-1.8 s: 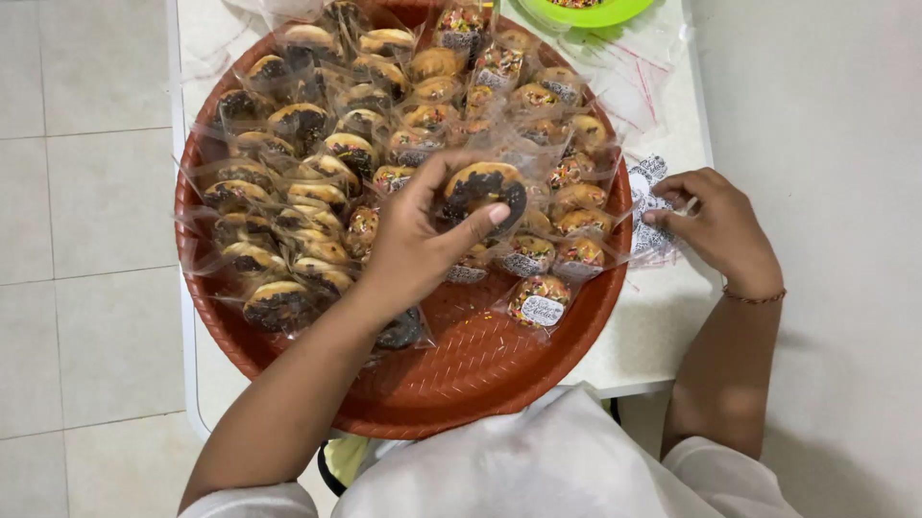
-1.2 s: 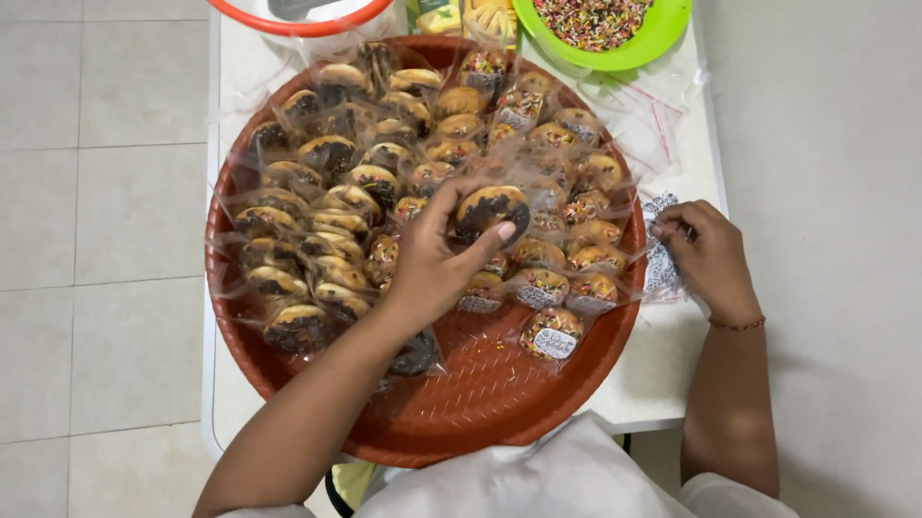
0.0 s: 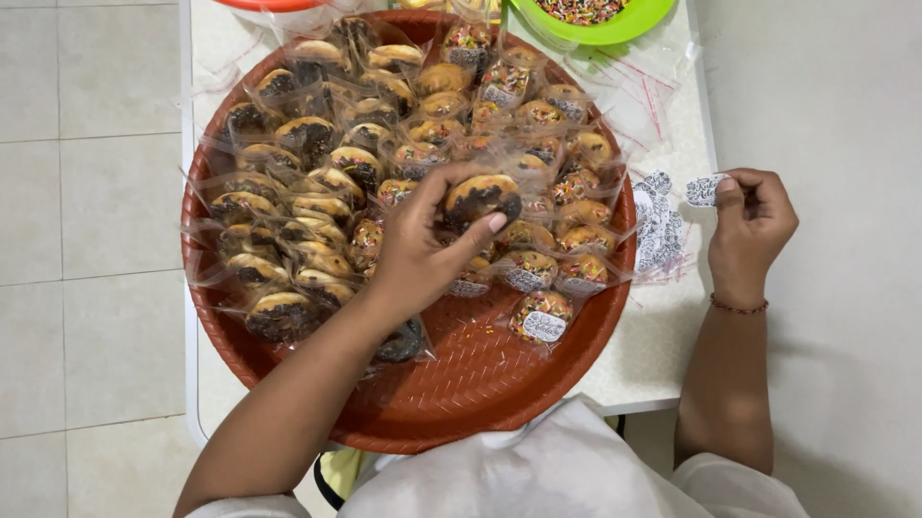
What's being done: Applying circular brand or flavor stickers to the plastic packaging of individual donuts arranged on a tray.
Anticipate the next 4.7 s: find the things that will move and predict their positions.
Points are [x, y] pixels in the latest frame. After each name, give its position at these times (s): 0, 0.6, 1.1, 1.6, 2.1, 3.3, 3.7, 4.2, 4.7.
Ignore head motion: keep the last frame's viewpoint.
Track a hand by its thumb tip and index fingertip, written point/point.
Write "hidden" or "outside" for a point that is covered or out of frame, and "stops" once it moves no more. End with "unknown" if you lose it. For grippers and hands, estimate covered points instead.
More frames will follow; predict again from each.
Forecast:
bagged chocolate donut: [483, 201] [489, 210] [490, 210] [491, 212] [489, 208] [493, 216] [494, 212] [513, 213] [510, 182]
black-and-white brand sticker: [706, 191] [699, 191] [699, 188] [700, 185] [701, 187] [697, 189] [693, 188] [731, 163] [617, 108]
left hand: [497, 224]/[484, 174] [502, 228]/[495, 179] [502, 233]/[495, 181] [504, 233]/[499, 187] [501, 229]/[493, 182] [509, 234]/[503, 185] [511, 230]/[502, 185] [524, 234]/[513, 191] [522, 209]/[522, 166]
right hand: [729, 179]/[723, 181] [722, 180]/[716, 181] [721, 179]/[715, 179] [722, 176]/[715, 175] [723, 176]/[716, 175] [720, 176]/[712, 174] [716, 175]/[710, 173] [743, 166]/[761, 156] [638, 112]/[639, 80]

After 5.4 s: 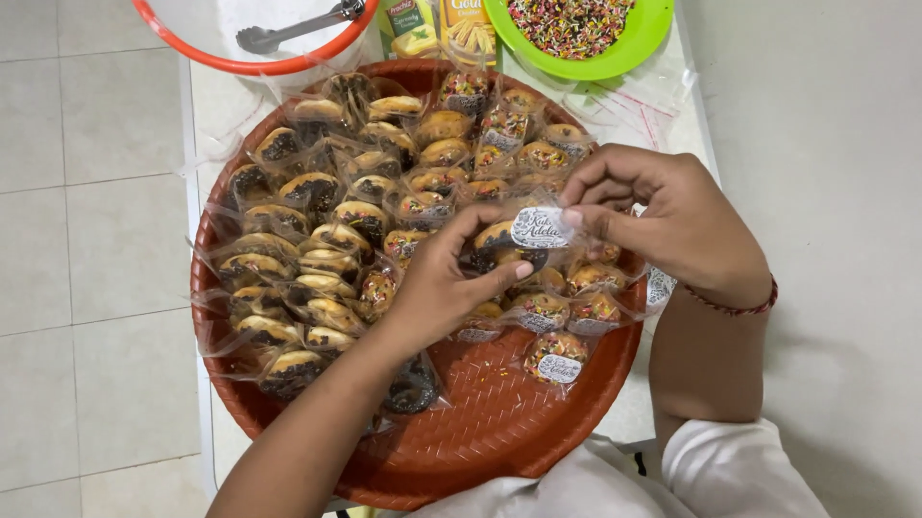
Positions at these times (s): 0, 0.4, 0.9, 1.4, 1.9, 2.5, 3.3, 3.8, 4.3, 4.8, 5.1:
bagged chocolate donut: [507, 246] [507, 244] [505, 241] [507, 241] [509, 240] [533, 98] [394, 77] [398, 80] [402, 84] stops
black-and-white brand sticker: [542, 227] [529, 239] [517, 248] [516, 249] [513, 252] [535, 108] hidden hidden hidden [411, 102] [411, 102]
bagged chocolate donut: [393, 111] [393, 111] [393, 111] [393, 111] [393, 111] [393, 111] [393, 111] [391, 109] [410, 66] [502, 228] [485, 221]
left hand: [523, 272]/[516, 216] [523, 271]/[515, 220] [521, 268]/[509, 222] [520, 269]/[510, 222] [520, 268]/[510, 216] [529, 268]/[489, 194] [515, 262]/[494, 195] [513, 262]/[492, 194] [498, 242]/[476, 201] [503, 246]/[481, 205] [488, 244]/[456, 206]
right hand: [564, 222]/[564, 210] [571, 209]/[558, 221] [586, 220]/[542, 230] [575, 239]/[544, 240] [569, 248]/[543, 194] [565, 86]/[552, 70] [425, 66]/[412, 60] [432, 105]/[417, 97] [435, 23]/[433, 16] [546, 201]/[528, 187] [693, 178]/[688, 172]

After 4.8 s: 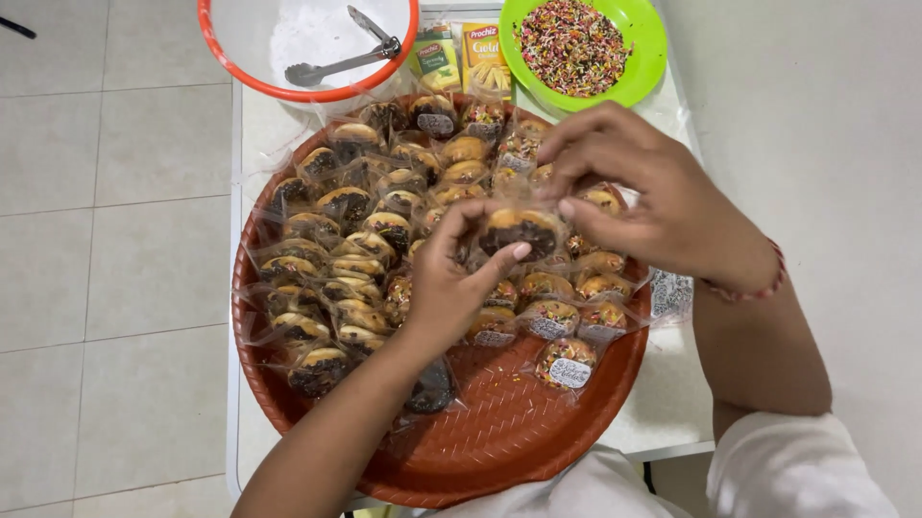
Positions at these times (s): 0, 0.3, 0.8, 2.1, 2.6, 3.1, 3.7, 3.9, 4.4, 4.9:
bagged chocolate donut: [520, 233] [505, 229] [502, 231] [504, 235] [511, 240] [511, 253] [513, 256] [513, 257] [515, 257] [522, 259]
black-and-white brand sticker: hidden hidden hidden [670, 255] [712, 195] [688, 193] [618, 192] [604, 200] [583, 223] [577, 234]
left hand: [519, 252]/[500, 215] [507, 248]/[479, 214] [505, 244]/[464, 202] [510, 250]/[473, 205] [515, 256]/[481, 204] [510, 264]/[491, 208] [516, 268]/[495, 208] [519, 270]/[499, 209] [509, 276]/[505, 208] [520, 275]/[506, 209]
right hand: [561, 205]/[545, 193] [688, 197]/[684, 192] [658, 265]/[647, 243] [691, 241]/[676, 242] [730, 187]/[735, 177] [703, 191]/[689, 159] [636, 195]/[644, 178] [625, 201]/[618, 192] [606, 212]/[595, 201] [599, 224]/[587, 211]

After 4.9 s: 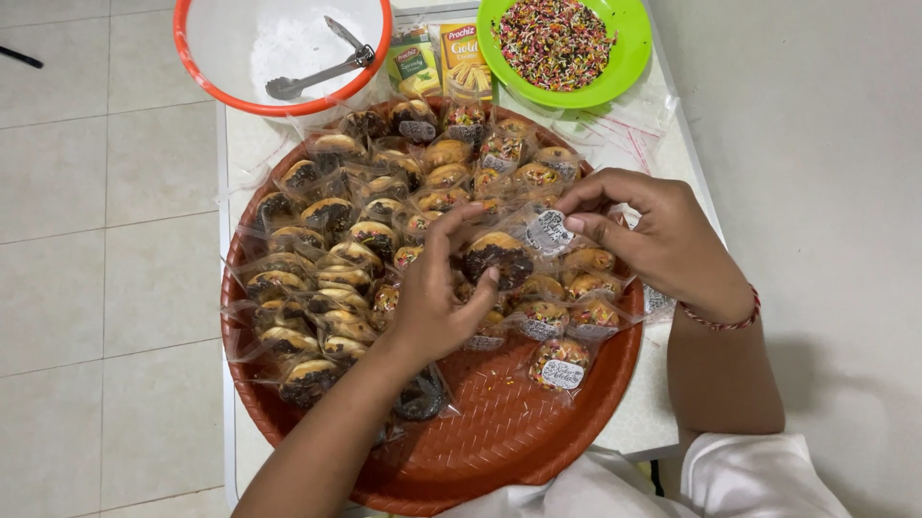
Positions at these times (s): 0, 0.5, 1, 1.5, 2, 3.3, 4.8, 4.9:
bagged chocolate donut: [498, 259] [510, 271] [511, 264] [515, 262] [515, 263] [518, 263] [406, 87] [389, 93]
black-and-white brand sticker: [550, 232] [543, 257] [536, 252] [538, 250] [537, 258] [530, 270] [405, 106] [393, 112]
left hand: [498, 275]/[479, 210] [510, 286]/[490, 214] [504, 282]/[480, 212] [507, 278]/[479, 212] [512, 279]/[481, 213] [514, 280]/[483, 210] [520, 290]/[518, 256] [517, 285]/[516, 256]
right hand: [571, 220]/[559, 207] [570, 252]/[557, 233] [593, 219]/[548, 229] [586, 214]/[550, 225] [586, 223]/[553, 242] [584, 228]/[548, 253] [430, 110]/[437, 76] [416, 117]/[417, 88]

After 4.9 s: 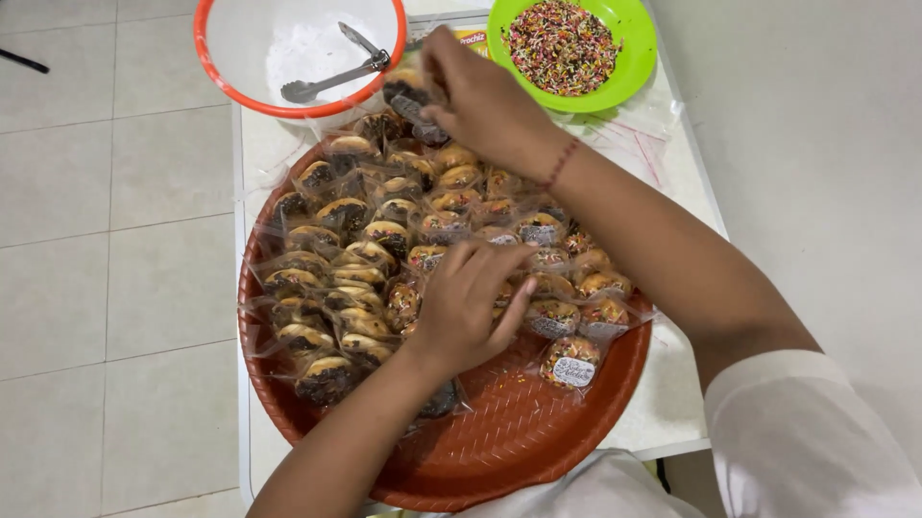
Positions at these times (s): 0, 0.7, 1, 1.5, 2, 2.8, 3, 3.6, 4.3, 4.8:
bagged chocolate donut: [408, 92] [403, 124] [406, 114] [394, 166] [415, 90] [399, 139] [398, 158] [418, 95] [408, 142] [424, 145]
black-and-white brand sticker: [411, 111] [406, 145] [405, 158] [402, 180] [404, 169] [407, 152] [406, 172] hidden hidden hidden
left hand: [533, 280]/[534, 250] [533, 277]/[534, 246] [532, 279]/[532, 246] [529, 277]/[531, 245] [528, 278]/[528, 245] [529, 278]/[528, 244] [503, 254]/[490, 215] [424, 214]/[419, 177] [436, 214]/[407, 246] [481, 245]/[458, 201]
right hand: [433, 116]/[435, 87] [435, 116]/[419, 112] [429, 119]/[414, 103] [416, 162]/[410, 143] [435, 105]/[428, 86] [414, 132]/[399, 112] [409, 152]/[396, 138] [434, 99]/[421, 73] [425, 128]/[425, 130] [432, 146]/[432, 134]

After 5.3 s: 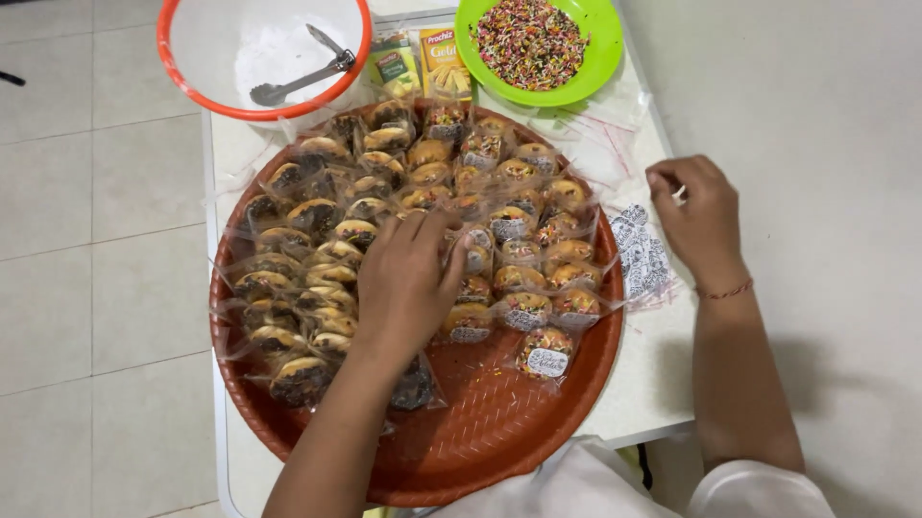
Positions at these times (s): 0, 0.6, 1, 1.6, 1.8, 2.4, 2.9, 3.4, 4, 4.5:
bagged chocolate donut: [380, 165] [380, 165] [380, 165] [380, 165] [380, 165] [380, 165] [380, 165] [389, 156] [465, 186] [540, 259]
left hand: [466, 244]/[459, 231] [457, 232]/[456, 223] [452, 234]/[452, 228] [451, 236]/[451, 232] [437, 226]/[439, 219] [363, 148]/[390, 144] [366, 98]/[383, 114] [370, 131]/[373, 129] [455, 194]/[434, 183] [550, 281]/[489, 191]
right hand: [650, 179]/[650, 173] [645, 189]/[641, 190] [650, 187]/[645, 186] [657, 187]/[652, 186] [658, 187]/[653, 187] [676, 185]/[671, 183] [680, 184]/[672, 183] [678, 185]/[671, 184] [662, 217]/[656, 209] [558, 269]/[578, 208]

